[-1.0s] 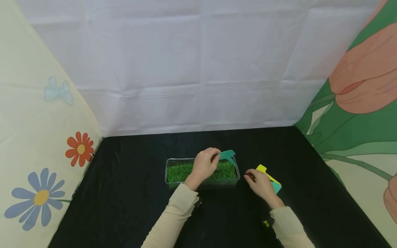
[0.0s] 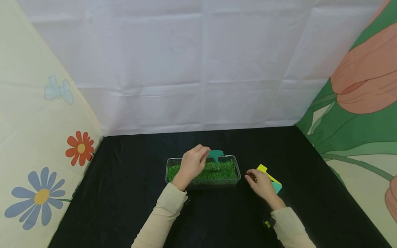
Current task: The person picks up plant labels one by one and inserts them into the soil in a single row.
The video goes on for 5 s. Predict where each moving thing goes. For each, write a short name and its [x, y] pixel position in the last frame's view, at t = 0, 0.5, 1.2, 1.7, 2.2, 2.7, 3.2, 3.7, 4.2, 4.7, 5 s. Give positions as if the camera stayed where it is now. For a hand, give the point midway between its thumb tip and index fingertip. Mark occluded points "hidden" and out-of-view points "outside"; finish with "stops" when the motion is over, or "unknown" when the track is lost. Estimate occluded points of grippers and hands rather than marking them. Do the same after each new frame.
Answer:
teal T-shaped plant label: [215, 155] [208, 155] [197, 155] [187, 155] [182, 156] [180, 161] [180, 165] stops
left hand: [219, 153] [211, 152] [201, 153] [190, 153] [184, 154] [183, 159] [183, 162] stops

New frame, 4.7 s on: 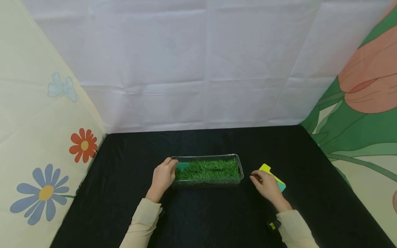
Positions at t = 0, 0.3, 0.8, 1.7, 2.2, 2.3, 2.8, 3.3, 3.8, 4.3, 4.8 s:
left hand: [186, 164] [186, 163] [180, 162] [156, 170] stops
right hand: [259, 176] [260, 176] [260, 177] [265, 175] [274, 171] [276, 169] [276, 163] [275, 165] stops

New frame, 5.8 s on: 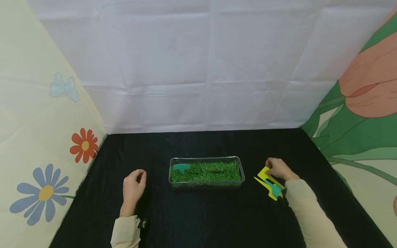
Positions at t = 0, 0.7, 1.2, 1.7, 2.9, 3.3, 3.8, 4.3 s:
yellow T-shaped plant label: [264, 174] [265, 173] [268, 171] [269, 168] [263, 161] [261, 159] [260, 159] [259, 157]
left hand: [153, 174] [152, 174] [152, 174] [153, 174] [155, 173] [160, 167] [180, 154] [200, 151]
right hand: [274, 170] [276, 167] [280, 164] [280, 162] [278, 157] stops

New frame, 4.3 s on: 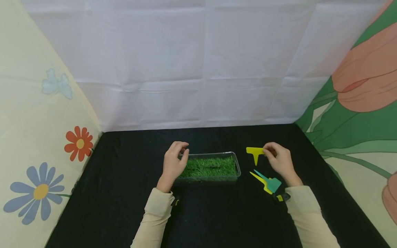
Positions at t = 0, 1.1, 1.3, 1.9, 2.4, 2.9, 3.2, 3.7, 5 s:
yellow T-shaped plant label: [255, 152] [255, 153] [254, 153] [253, 153] [254, 153] [254, 155] [254, 156] [253, 157] [239, 152]
left hand: [197, 147] [228, 153] [232, 153] [245, 151] [255, 149] [259, 153] [259, 154] [257, 155] [243, 151]
right hand: [272, 149] [272, 151] [272, 151] [271, 151] [271, 152] [271, 153] [270, 153] [269, 154] [266, 166]

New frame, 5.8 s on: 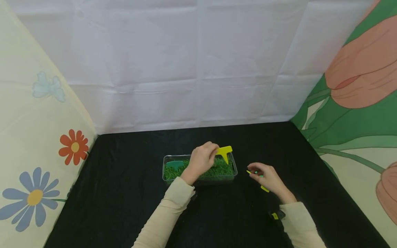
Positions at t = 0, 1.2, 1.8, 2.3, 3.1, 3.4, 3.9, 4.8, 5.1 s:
yellow T-shaped plant label: [223, 152] [209, 150] [201, 152] [195, 153] [190, 157] [190, 159] [190, 161] stops
left hand: [227, 150] [212, 149] [205, 150] [200, 152] [194, 155] [195, 157] [194, 159] stops

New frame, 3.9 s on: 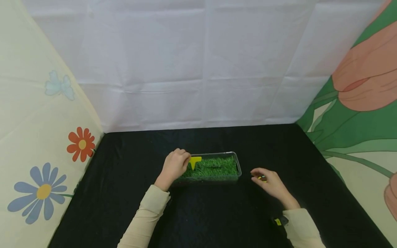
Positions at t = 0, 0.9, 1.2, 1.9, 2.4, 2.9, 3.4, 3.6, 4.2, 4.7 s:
left hand: [199, 159] [199, 161] [199, 162] [199, 162] [199, 161] [199, 161] [189, 158] [179, 159] [158, 166] [153, 169]
right hand: [260, 176] [260, 177] [260, 178] [259, 178] [262, 178] [262, 179] [264, 177] [268, 175] [275, 171] [280, 172]

